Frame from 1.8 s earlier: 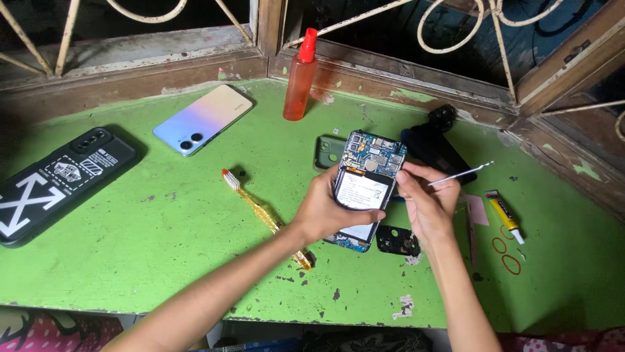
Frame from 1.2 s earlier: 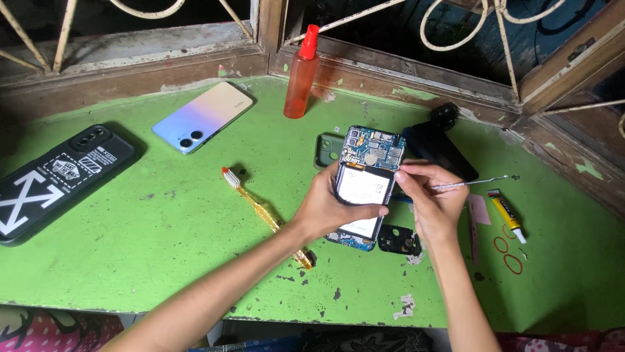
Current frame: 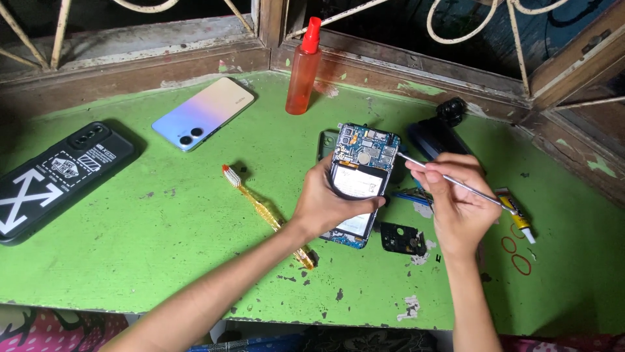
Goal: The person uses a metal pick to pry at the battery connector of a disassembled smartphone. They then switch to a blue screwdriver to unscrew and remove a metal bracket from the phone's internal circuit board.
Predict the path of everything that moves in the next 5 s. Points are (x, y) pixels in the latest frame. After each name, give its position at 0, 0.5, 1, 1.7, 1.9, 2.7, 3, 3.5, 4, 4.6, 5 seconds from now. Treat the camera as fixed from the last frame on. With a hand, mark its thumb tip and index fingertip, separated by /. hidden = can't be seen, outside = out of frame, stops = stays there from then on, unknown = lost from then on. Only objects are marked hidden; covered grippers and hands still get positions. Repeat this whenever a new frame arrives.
thin metal pick: (456, 181) (462, 186) (461, 184) (492, 187) (469, 170) (432, 178) (425, 181) (405, 195) (441, 164) (437, 158) (438, 186)
right hand: (432, 171)/(428, 168) (434, 175)/(426, 171) (437, 174)/(428, 170) (472, 176)/(448, 175) (450, 165)/(428, 164) (392, 173)/(398, 168) (397, 171)/(399, 169) (396, 171)/(392, 173) (389, 170)/(397, 165) (390, 178)/(393, 164) (391, 179)/(402, 177)

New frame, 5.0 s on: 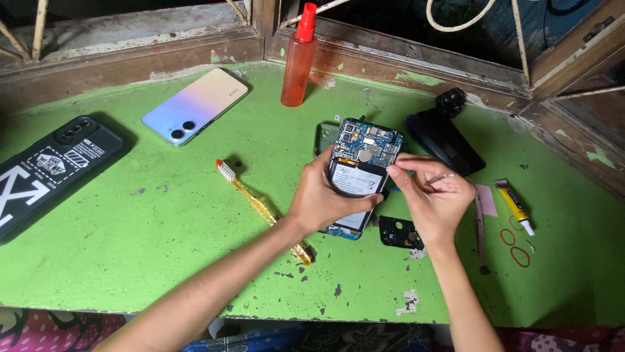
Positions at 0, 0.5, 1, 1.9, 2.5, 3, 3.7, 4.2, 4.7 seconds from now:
disassembled smartphone: (359, 179) (362, 179) (363, 179) (361, 182) (366, 187) (357, 183) (376, 157) (374, 147) (371, 143)
thin metal pick: (437, 179) (438, 184) (422, 198) (426, 196) (459, 170) (418, 150) (430, 145) (419, 145) (413, 151)
left hand: (380, 202)/(361, 161) (380, 201)/(362, 161) (378, 202)/(360, 162) (378, 201)/(358, 165) (382, 216)/(368, 173) (379, 205)/(365, 166) (364, 178)/(371, 152) (366, 189)/(370, 154) (373, 175)/(374, 152)
right hand: (389, 173)/(400, 170) (389, 174)/(398, 173) (394, 169)/(398, 166) (388, 170)/(395, 170) (395, 179)/(418, 165) (368, 174)/(375, 155) (381, 171)/(385, 161) (373, 171)/(378, 162) (378, 173)/(385, 168)

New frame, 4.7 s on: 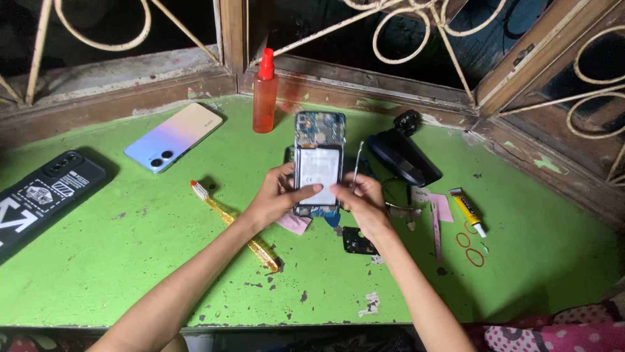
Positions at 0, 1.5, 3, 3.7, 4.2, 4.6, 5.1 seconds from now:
disassembled smartphone: (318, 164) (318, 196) (327, 199) (325, 200) (311, 200) (303, 235) (293, 239)
thin metal pick: (356, 168) hidden hidden hidden (335, 212) hidden hidden
blue screwdriver: hidden hidden (392, 187) (378, 185) (372, 125) (380, 161) (372, 202)
left hand: (320, 191)/(322, 172) (326, 208)/(314, 173) (331, 211)/(308, 177) (321, 211)/(314, 182) (311, 214)/(315, 165) (301, 245)/(331, 200) (294, 241)/(324, 199)
right hand: (328, 189)/(335, 185) (354, 172)/(361, 177) (384, 185)/(396, 183) (362, 180)/(378, 181) (377, 115)/(375, 98) (379, 151)/(380, 137) (369, 201)/(371, 194)

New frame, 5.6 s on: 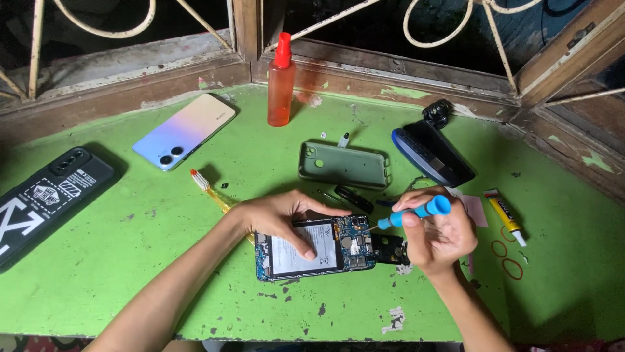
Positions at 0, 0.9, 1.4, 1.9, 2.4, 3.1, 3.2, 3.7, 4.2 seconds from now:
blue screwdriver: (409, 215) (392, 206) (391, 211) (400, 216) (392, 214) (390, 212) (400, 221) (399, 210) (405, 215)
left hand: (313, 248)/(345, 200) (316, 248)/(346, 197) (318, 248)/(346, 194) (316, 248)/(344, 192) (317, 248)/(345, 190) (318, 249)/(345, 188) (318, 247)/(345, 187) (319, 248)/(343, 184) (322, 247)/(345, 181)
right hand: (404, 214)/(409, 208) (397, 212)/(392, 185) (391, 224)/(384, 195) (383, 219)/(394, 209) (390, 221)/(390, 200) (390, 217)/(387, 199) (383, 232)/(407, 216) (398, 221)/(393, 196) (397, 216)/(417, 197)

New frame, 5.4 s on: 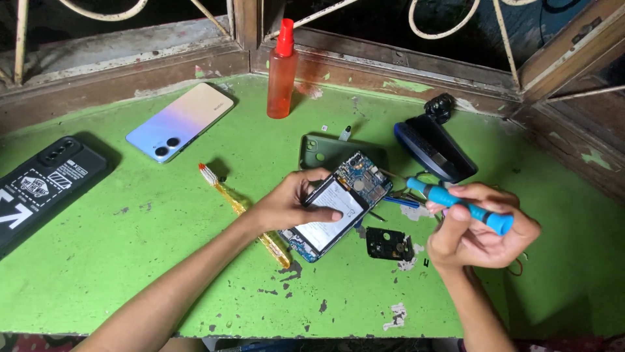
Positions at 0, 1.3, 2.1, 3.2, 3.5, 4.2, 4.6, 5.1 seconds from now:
blue screwdriver: (449, 200) (439, 206) (437, 205) (434, 209) (436, 205) (436, 208) (437, 212) (428, 215)
right hand: (465, 205)/(493, 206) (444, 215)/(473, 210) (430, 216)/(433, 211) (412, 216)/(447, 209) (426, 213)/(441, 205) (437, 226)/(464, 202) (435, 223)/(442, 226) (435, 230)/(446, 211)

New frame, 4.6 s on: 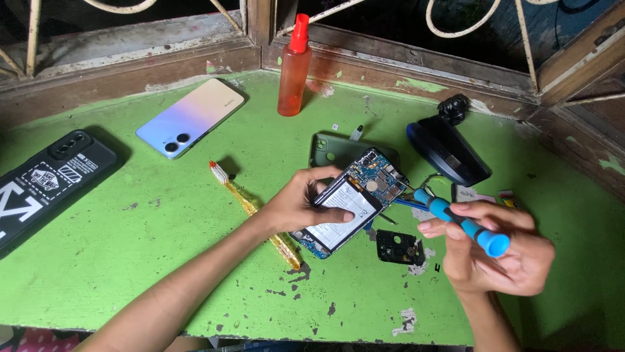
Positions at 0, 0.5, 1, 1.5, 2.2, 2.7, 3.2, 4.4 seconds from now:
blue screwdriver: (454, 217) (446, 220) (451, 226) (449, 220) (480, 217) (476, 215) (472, 206) (460, 211)
right hand: (451, 229)/(458, 232) (452, 236)/(465, 218) (440, 242)/(452, 237) (434, 229)/(454, 219) (487, 217)/(524, 222) (477, 219)/(516, 220) (472, 218)/(507, 203) (452, 214)/(465, 207)

